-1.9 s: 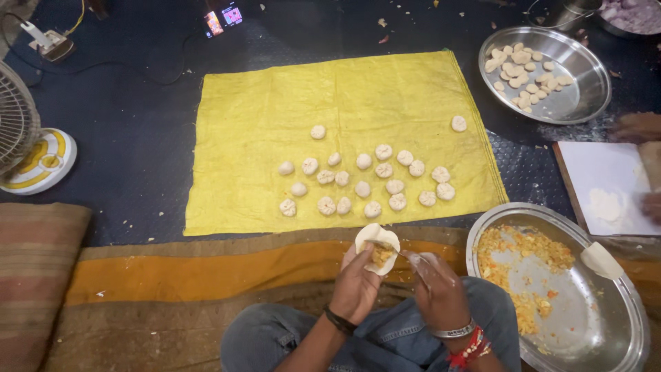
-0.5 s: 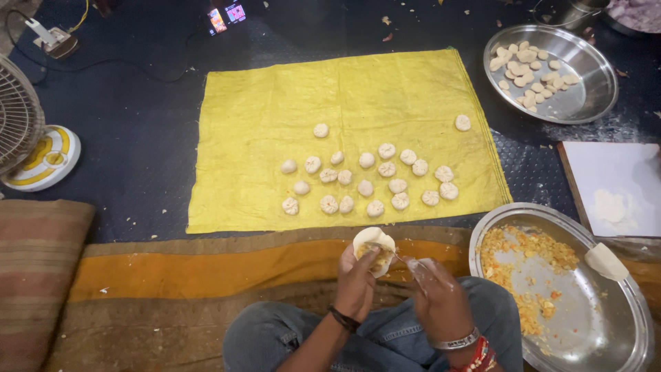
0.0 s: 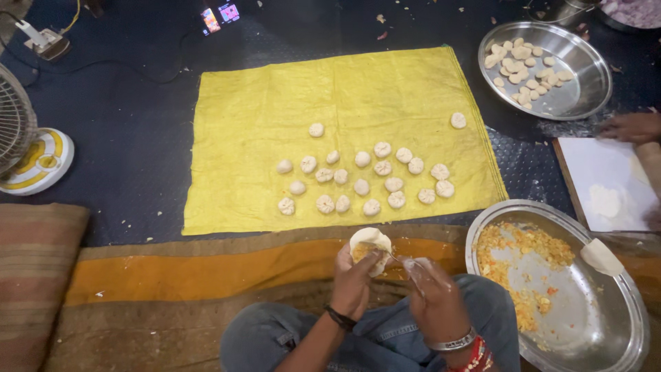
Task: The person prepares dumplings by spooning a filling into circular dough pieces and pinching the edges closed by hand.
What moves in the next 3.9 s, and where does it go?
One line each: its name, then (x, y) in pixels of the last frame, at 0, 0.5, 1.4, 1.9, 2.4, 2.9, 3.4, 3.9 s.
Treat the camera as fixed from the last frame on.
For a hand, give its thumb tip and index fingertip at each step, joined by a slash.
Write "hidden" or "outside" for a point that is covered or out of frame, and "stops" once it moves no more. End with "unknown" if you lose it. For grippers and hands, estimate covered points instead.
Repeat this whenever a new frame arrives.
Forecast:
dough wrapper with filling (dumpling): (370, 250) (371, 250) (371, 248) (381, 253) (385, 256) (378, 249) stops
metal spoon: (396, 258) (550, 278) (533, 292) (509, 260) (404, 248) (397, 250) (398, 255) (456, 255)
left hand: (377, 250)/(375, 236) (359, 244)/(375, 233) (356, 239)/(375, 229) (360, 242)/(382, 234) (364, 242)/(385, 234) (380, 247)/(384, 236) (381, 249)/(385, 240) (366, 246)/(380, 236)
right hand: (415, 281)/(404, 259) (559, 298)/(562, 289) (543, 308)/(539, 305) (522, 272)/(514, 265) (417, 262)/(413, 247) (419, 277)/(403, 249) (412, 276)/(404, 257) (470, 275)/(466, 257)

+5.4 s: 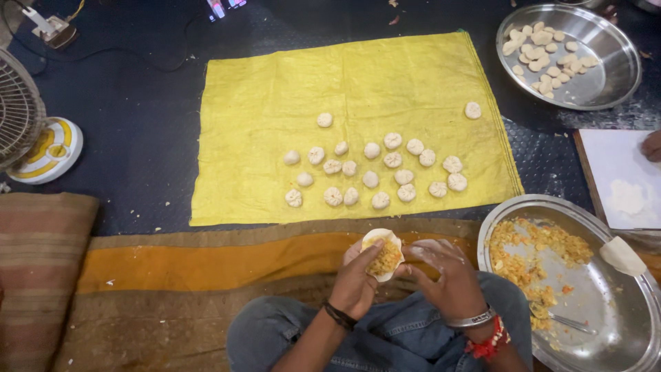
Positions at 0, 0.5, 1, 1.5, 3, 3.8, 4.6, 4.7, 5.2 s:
dough wrapper with filling (dumpling): (382, 254) (381, 254) (381, 256) (382, 256) (383, 261) (384, 263) (388, 269) stops
left hand: (377, 242)/(389, 237) (380, 243)/(387, 236) (380, 245)/(387, 238) (390, 256)/(388, 240) (388, 266)/(390, 246) (396, 261)/(395, 248) (398, 263)/(401, 257) (397, 267)/(401, 260) (394, 256)/(402, 251)
right hand: (408, 270)/(407, 249) (403, 267)/(406, 249) (404, 262)/(408, 252) (406, 270)/(411, 254) (407, 275)/(411, 265) (409, 275)/(411, 266) (411, 274)/(415, 257) (411, 276)/(413, 251) (415, 273)/(417, 266)

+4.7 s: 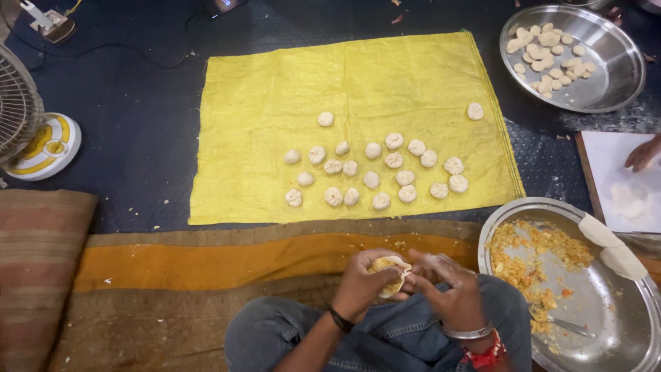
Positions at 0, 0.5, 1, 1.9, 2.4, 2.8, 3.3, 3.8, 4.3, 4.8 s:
left hand: (398, 270)/(401, 262) (395, 258)/(403, 253) (395, 267)/(410, 262) (395, 270)/(399, 255) (386, 265)/(404, 247) (393, 269)/(401, 251) (405, 280)/(405, 250) (401, 276)/(403, 257) (400, 268)/(402, 255) (402, 270)/(409, 264)
right hand: (412, 278)/(414, 253) (415, 276)/(418, 269) (414, 278)/(417, 261) (412, 274)/(414, 258) (421, 267)/(423, 258) (415, 274)/(417, 267) (418, 273)/(420, 266) (416, 283)/(417, 271) (418, 281)/(421, 273) (416, 279)/(418, 264)

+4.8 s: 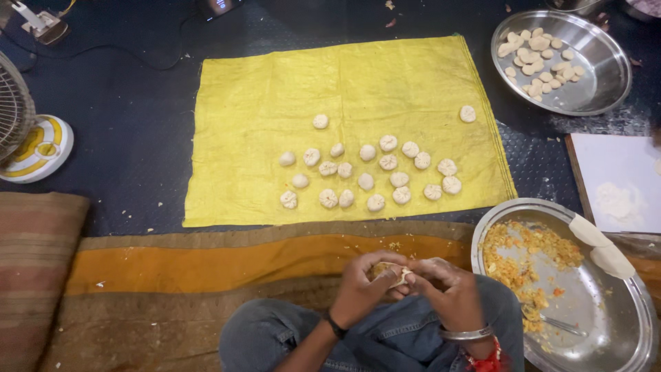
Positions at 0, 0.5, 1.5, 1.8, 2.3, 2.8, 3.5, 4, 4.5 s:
left hand: (397, 270)/(404, 264) (392, 267)/(398, 256) (392, 270)/(402, 258) (390, 263)/(398, 251) (391, 270)/(402, 256) (389, 267)/(397, 250) (389, 271)/(395, 248) (388, 267)/(398, 258) (386, 268)/(397, 257)

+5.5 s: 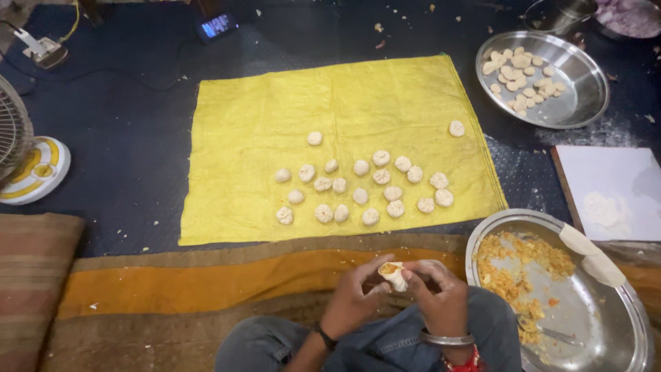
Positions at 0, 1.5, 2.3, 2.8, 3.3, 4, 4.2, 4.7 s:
left hand: (384, 289)/(387, 259) (389, 283)/(391, 260) (390, 291)/(385, 251) (390, 294)/(385, 251) (379, 269)/(383, 250) (378, 266)/(395, 252) stops
right hand: (406, 271)/(409, 264) (399, 278)/(405, 261) (393, 277)/(403, 263) (405, 270)/(407, 263) (391, 288)/(396, 267) (394, 283)/(396, 266) stops

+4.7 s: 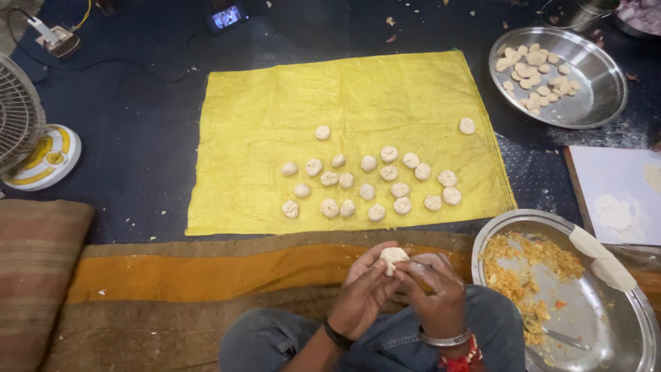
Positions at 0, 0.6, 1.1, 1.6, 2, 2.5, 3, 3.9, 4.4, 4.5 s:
left hand: (381, 262)/(393, 244) (383, 269)/(389, 246) (384, 268)/(391, 250) (390, 270)/(391, 245) (382, 266)/(390, 249) (386, 272)/(399, 258) (384, 270)/(395, 252) (384, 286)/(387, 243) (372, 267)/(389, 241) (371, 267)/(391, 241)

